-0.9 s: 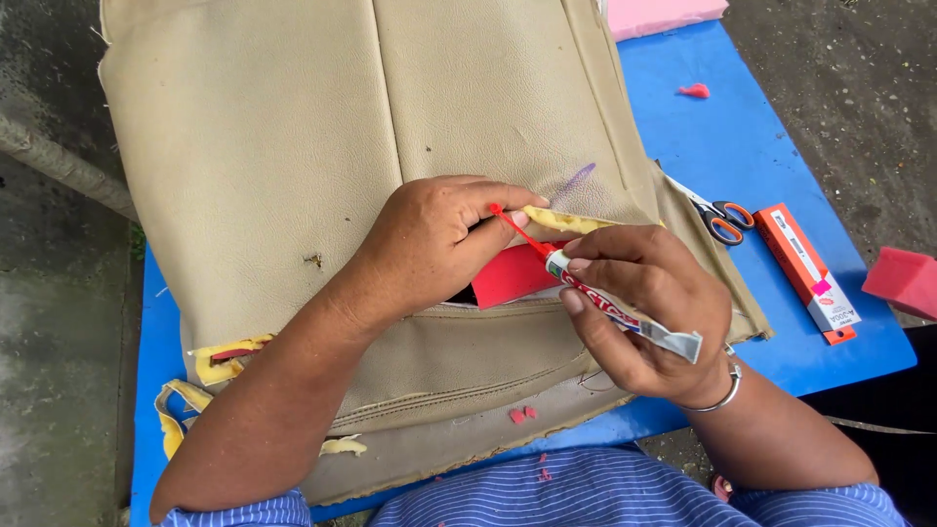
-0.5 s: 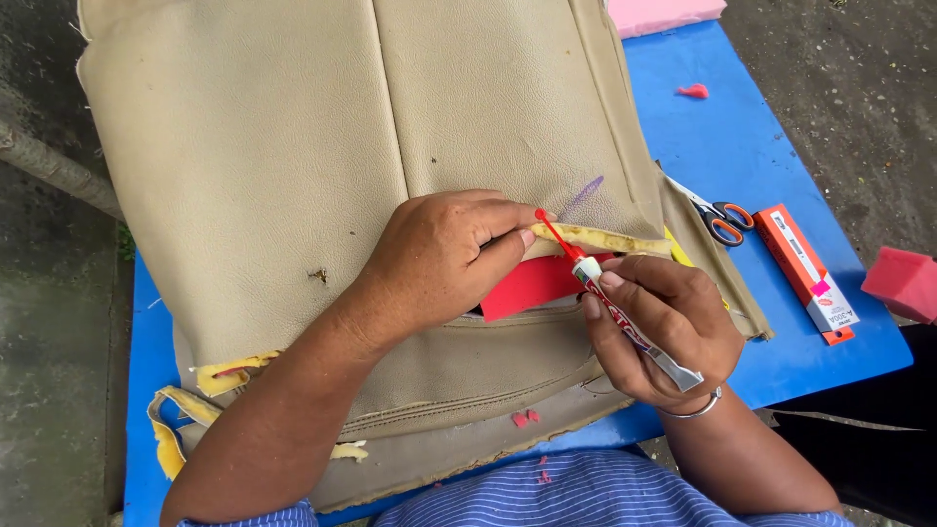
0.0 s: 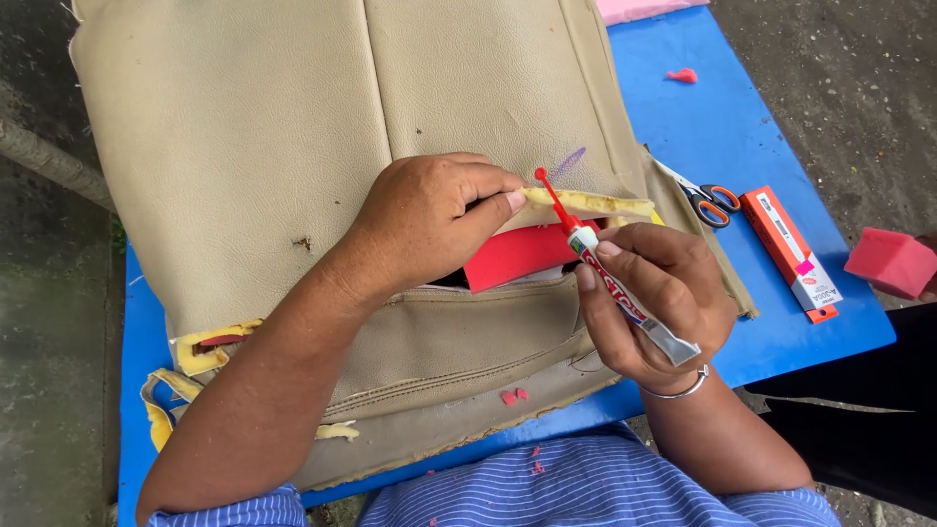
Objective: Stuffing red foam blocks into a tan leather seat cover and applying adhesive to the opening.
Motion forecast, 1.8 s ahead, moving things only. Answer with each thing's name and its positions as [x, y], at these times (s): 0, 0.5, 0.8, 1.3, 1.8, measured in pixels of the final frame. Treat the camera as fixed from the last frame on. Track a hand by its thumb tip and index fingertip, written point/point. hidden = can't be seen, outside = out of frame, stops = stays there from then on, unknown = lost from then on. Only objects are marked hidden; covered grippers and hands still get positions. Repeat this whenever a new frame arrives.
adhesive tube with red nozzle: [621, 294] [622, 294] [785, 311] [577, 344] [475, 326]
tan leather seat cover: [388, 158] [389, 149] [389, 146] [386, 170] [386, 178]
left hand: [515, 194]/[523, 201] [508, 186]/[525, 190] [511, 184]/[518, 187] [435, 239]/[450, 207] [412, 225]/[446, 178]
right hand: [585, 265]/[608, 254] [586, 260]/[600, 254] [748, 271]/[776, 268] [549, 338]/[559, 310] [458, 308]/[443, 288]

